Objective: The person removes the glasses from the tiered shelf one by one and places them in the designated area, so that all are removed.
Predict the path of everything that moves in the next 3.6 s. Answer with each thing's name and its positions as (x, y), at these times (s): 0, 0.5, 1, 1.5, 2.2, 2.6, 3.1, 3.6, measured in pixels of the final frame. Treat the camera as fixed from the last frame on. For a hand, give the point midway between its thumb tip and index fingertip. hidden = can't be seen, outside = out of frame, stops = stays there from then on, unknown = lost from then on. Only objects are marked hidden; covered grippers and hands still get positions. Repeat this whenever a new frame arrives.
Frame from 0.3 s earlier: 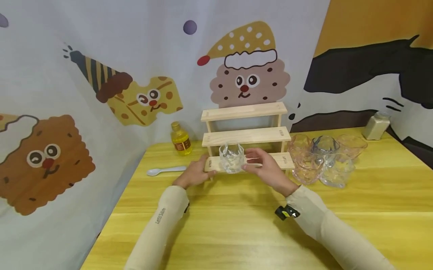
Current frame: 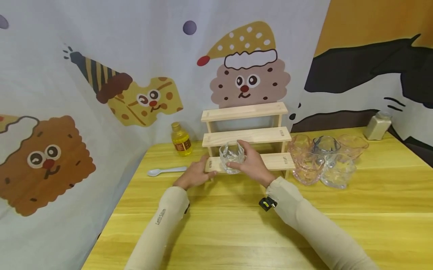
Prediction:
clear faceted glass: (232, 157) (232, 157) (241, 158) (281, 149) (344, 146) (372, 149) (376, 164) (369, 170)
right hand: (233, 151) (230, 151) (240, 150) (280, 140) (345, 133) (377, 136) (381, 154) (372, 160)

